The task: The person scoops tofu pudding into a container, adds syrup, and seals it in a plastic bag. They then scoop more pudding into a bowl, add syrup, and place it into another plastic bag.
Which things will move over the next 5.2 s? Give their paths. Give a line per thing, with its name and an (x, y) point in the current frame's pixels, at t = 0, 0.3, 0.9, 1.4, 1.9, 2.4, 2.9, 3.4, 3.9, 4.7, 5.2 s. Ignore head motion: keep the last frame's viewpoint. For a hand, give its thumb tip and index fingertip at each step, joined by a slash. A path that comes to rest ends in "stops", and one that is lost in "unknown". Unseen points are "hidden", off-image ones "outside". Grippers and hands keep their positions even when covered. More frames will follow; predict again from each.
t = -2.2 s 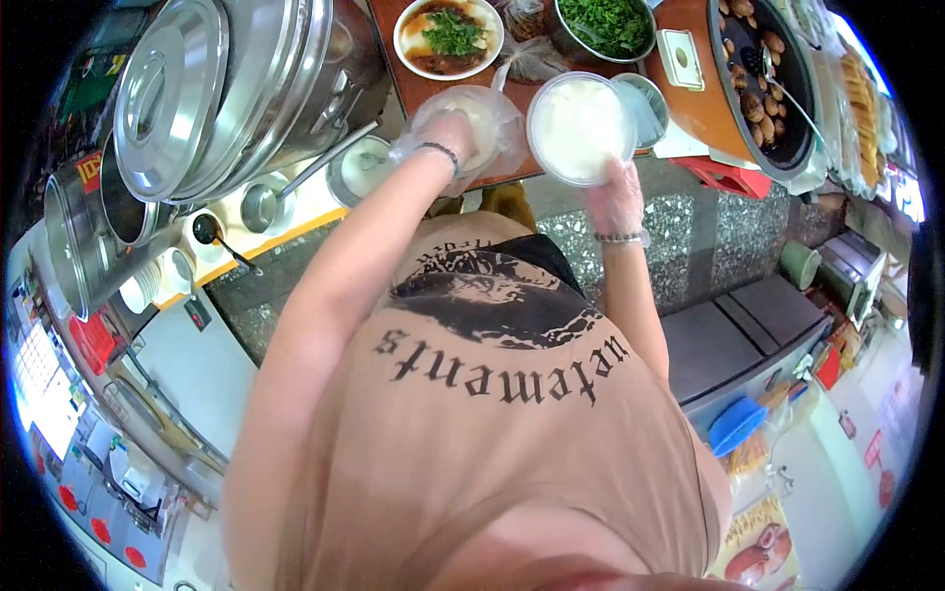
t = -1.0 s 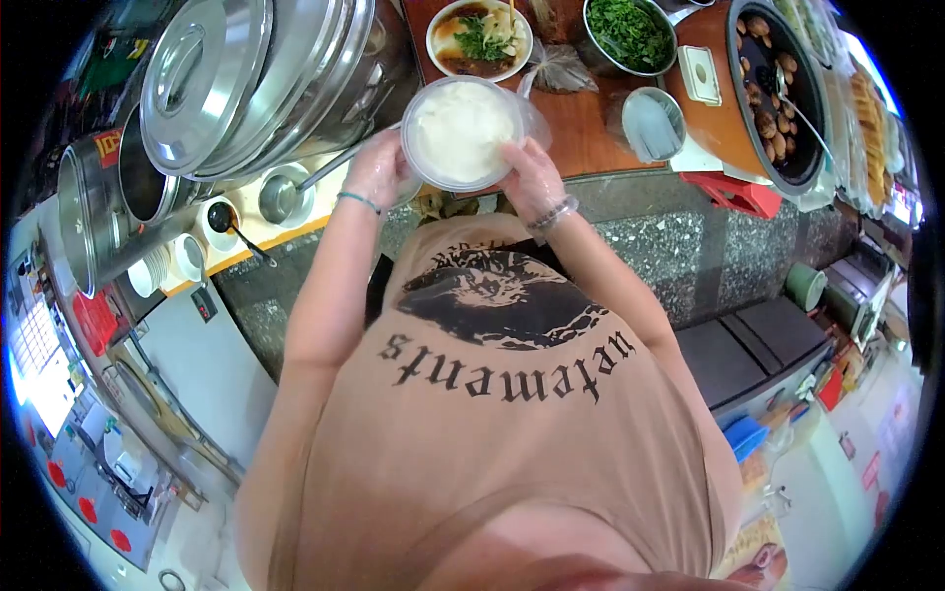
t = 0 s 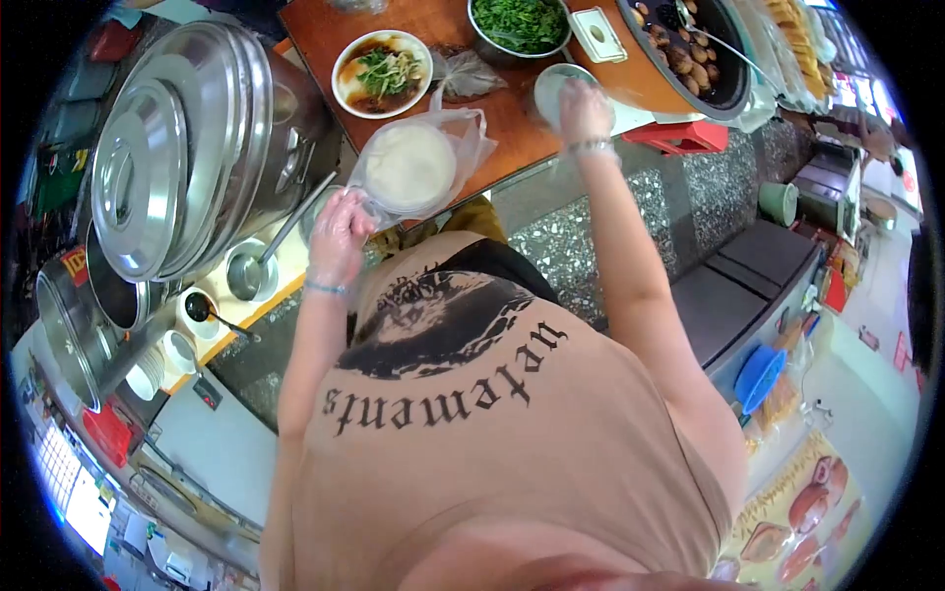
lidded plastic tub of white pudding: (409, 165) (409, 165) (409, 165) (409, 165) (409, 165) (409, 165) (409, 165) (433, 59) outside outside hidden
clear plastic bag: (424, 160) (428, 161) (405, 168) (415, 166) (415, 160) (408, 151) (414, 149) (399, 24) outside outside hidden
left hand: (356, 203)/(364, 199) (357, 197)/(369, 198) (355, 193)/(366, 188) (358, 194)/(369, 191) (361, 178)/(369, 178) (391, 170)/(401, 171) (365, 188)/(363, 180) (374, 124)/(406, 112) (356, 186)/(370, 173) (340, 208)/(355, 197) (388, 193)/(402, 180)
right hand: (554, 106)/(556, 94) (549, 113)/(555, 104) (445, 123)/(442, 113) (458, 161)/(462, 133) (490, 148)/(488, 141) (456, 118)/(448, 120) (411, 154)/(413, 151) outside outside outside outside

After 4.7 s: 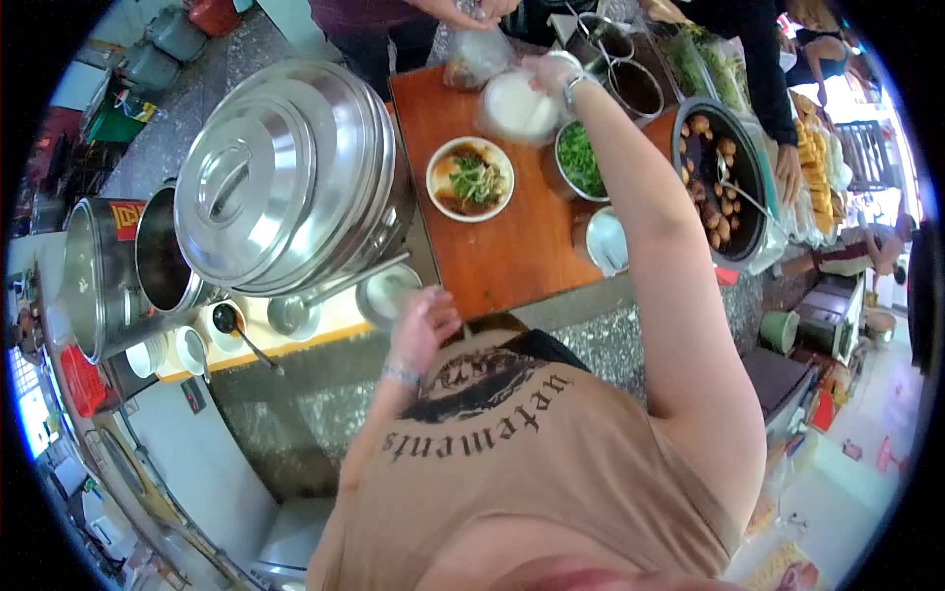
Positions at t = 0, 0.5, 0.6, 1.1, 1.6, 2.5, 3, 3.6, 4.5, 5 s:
clear plastic lid: hidden hidden hidden hidden hidden outside outside outside (326, 570) outside
left hand: (427, 297)/(437, 289) (473, 298)/(483, 289) (477, 298)/(487, 291) (523, 365)/(529, 363) (537, 500)/(533, 495) outside outside outside outside outside
right hand: (530, 79)/(524, 72) (647, 143)/(631, 135) (638, 251)/(624, 245) (559, 456)/(555, 452) (463, 585)/(464, 587) outside outside outside outside outside

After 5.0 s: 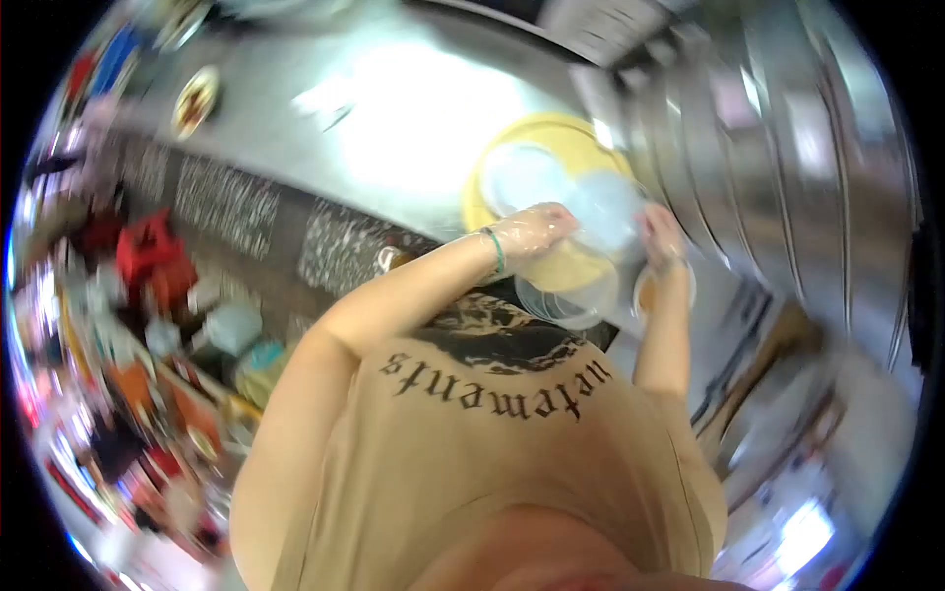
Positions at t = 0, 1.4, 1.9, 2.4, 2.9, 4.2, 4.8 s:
open clear plastic tub: (604, 213) (226, 469) (298, 500) (416, 535) (457, 572) (455, 582) outside
clear plastic lid: (567, 287) (190, 411) (190, 411) (190, 411) hidden hidden hidden
flat steel scoop: hidden (393, 508) (393, 508) (402, 511) (369, 574) (413, 590) outside
left hand: (568, 227)/(564, 229) (226, 475)/(226, 473) (296, 511)/(311, 509) (430, 555)/(426, 539) (469, 585)/(459, 575) outside/(466, 583) outside
right hand: (648, 214)/(646, 213) (202, 449)/(206, 441) (281, 515)/(292, 513) (389, 507)/(387, 501) (340, 582)/(337, 574) (404, 589)/(403, 586) outside/(398, 586)

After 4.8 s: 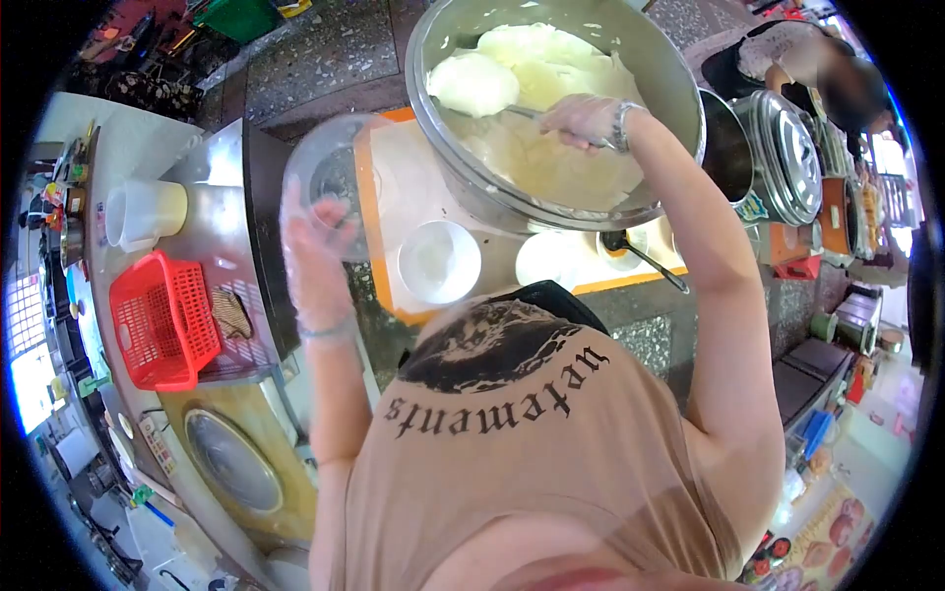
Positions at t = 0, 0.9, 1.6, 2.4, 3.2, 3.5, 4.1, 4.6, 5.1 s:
open clear plastic tub: (351, 186) (539, 38) (395, 106) (373, 153) (411, 148) (464, 114) (450, 149) (439, 153) (431, 161)
flat steel scoop: (472, 84) (568, 28) (526, 75) (492, 139) (520, 58) (483, 79) (571, 113) (591, 176) (581, 178)
left hand: (290, 212)/(298, 186) (495, 18)/(508, 31) (318, 125)/(373, 100) (301, 180)/(353, 148) (348, 156)/(399, 127) (393, 108)/(442, 90) (376, 155)/(419, 130) (363, 163)/(409, 138) unknown
right hand: (544, 126)/(550, 139) (660, 94)/(654, 73) (602, 115)/(604, 112) (562, 173)/(579, 177) (639, 102)/(644, 108) (612, 99)/(624, 91) (641, 95)/(637, 87) (648, 148)/(645, 146) (639, 160)/(640, 155)

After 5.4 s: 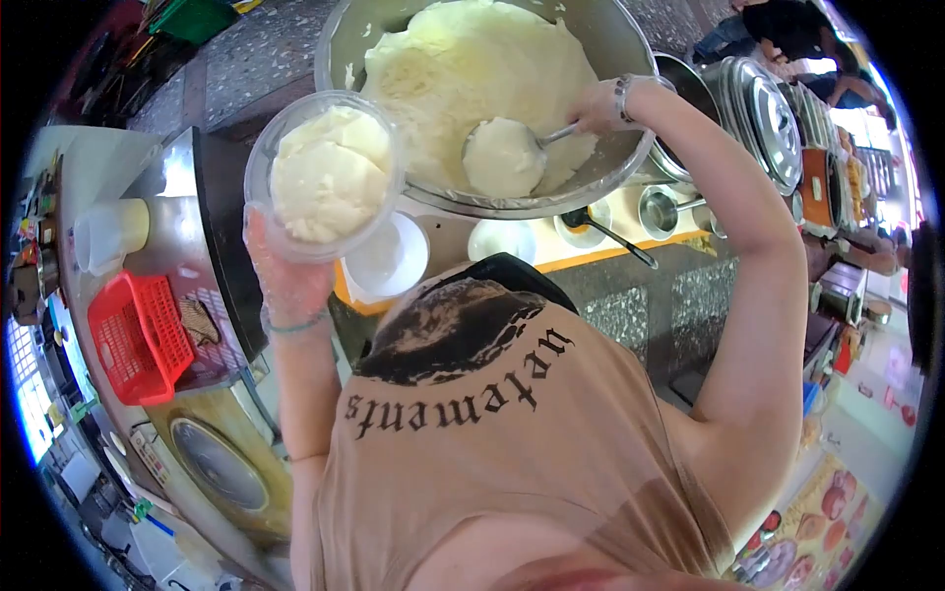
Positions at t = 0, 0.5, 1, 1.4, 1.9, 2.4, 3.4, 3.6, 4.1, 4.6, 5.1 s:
open clear plastic tub: (325, 174) (348, 154) (378, 134) (379, 151) (387, 224) (450, 304) (675, 250) (704, 231) (688, 199) (690, 170) (685, 164)
flat steel scoop: (503, 157) (452, 70) (331, 27) (488, 5) (668, 239) (554, 266) (602, 255) stops
black ladle: (576, 217) (576, 217) (576, 217) (576, 217) (576, 217) (576, 217) (735, 169) (714, 111) (674, 123) (725, 115) (727, 139)
left hand: (248, 206)/(294, 166) (268, 174)/(318, 134) (300, 140)/(353, 101) (291, 164)/(350, 117) (321, 256)/(361, 197) (420, 338)/(417, 290) (674, 284)/(657, 239) (704, 256)/(686, 216) (675, 203)/(669, 183) (673, 173)/(672, 160) (673, 161)/(673, 149)
right hand: (580, 133)/(584, 133) (613, 46)/(619, 47) (557, 11)/outside (620, 55)/(629, 53) (673, 282)/(674, 279) (567, 254)/(571, 250) (785, 236)/(780, 232) (755, 173)/(756, 165) (719, 175)/(709, 164) (772, 192)/(764, 191) (778, 238)/(775, 221)

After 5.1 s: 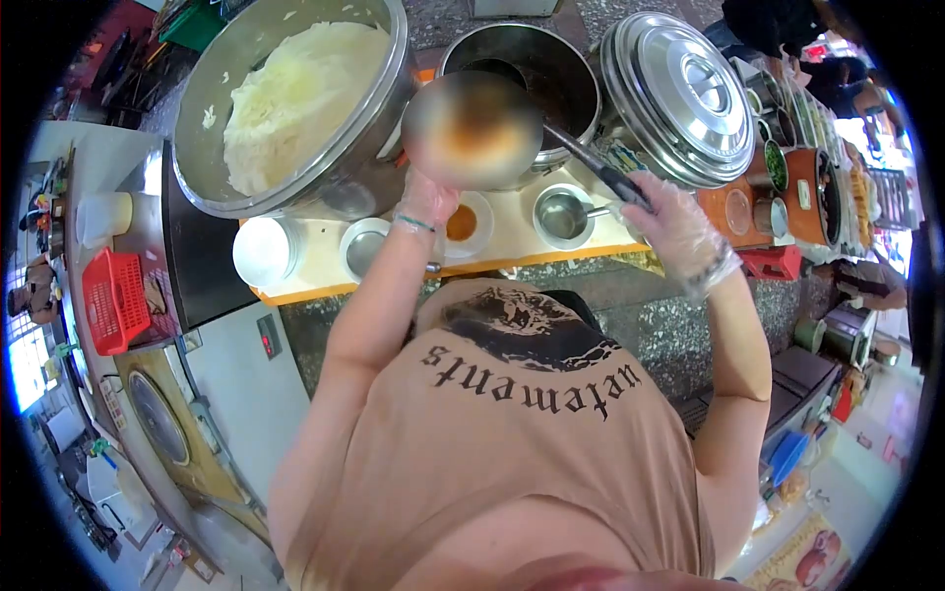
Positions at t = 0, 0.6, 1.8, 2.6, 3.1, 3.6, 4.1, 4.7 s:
open clear plastic tub: (470, 133) (436, 171) (460, 264) (752, 267) (748, 204) (735, 168) stops
black ladle: (495, 80) (529, 101) (454, 227) stops
small steel pot lid: (694, 92) (694, 92) (694, 92) (694, 92) (694, 92) (694, 92) (694, 92) (514, 89)
left hand: (431, 131)/(458, 119) (384, 182)/(414, 150) (425, 269)/(445, 243) (762, 248)/(752, 244) (747, 181)/(748, 191) (728, 149)/(725, 149) (792, 173)/(798, 160) (526, 74)/(502, 60)
right hand: (627, 210)/(629, 187) (657, 247)/(648, 220) (557, 200)/(551, 194) (783, 270)/(763, 254) (775, 215)/(759, 205) (760, 167)/(744, 162) (772, 207)/(766, 196) (758, 220)/(752, 213)

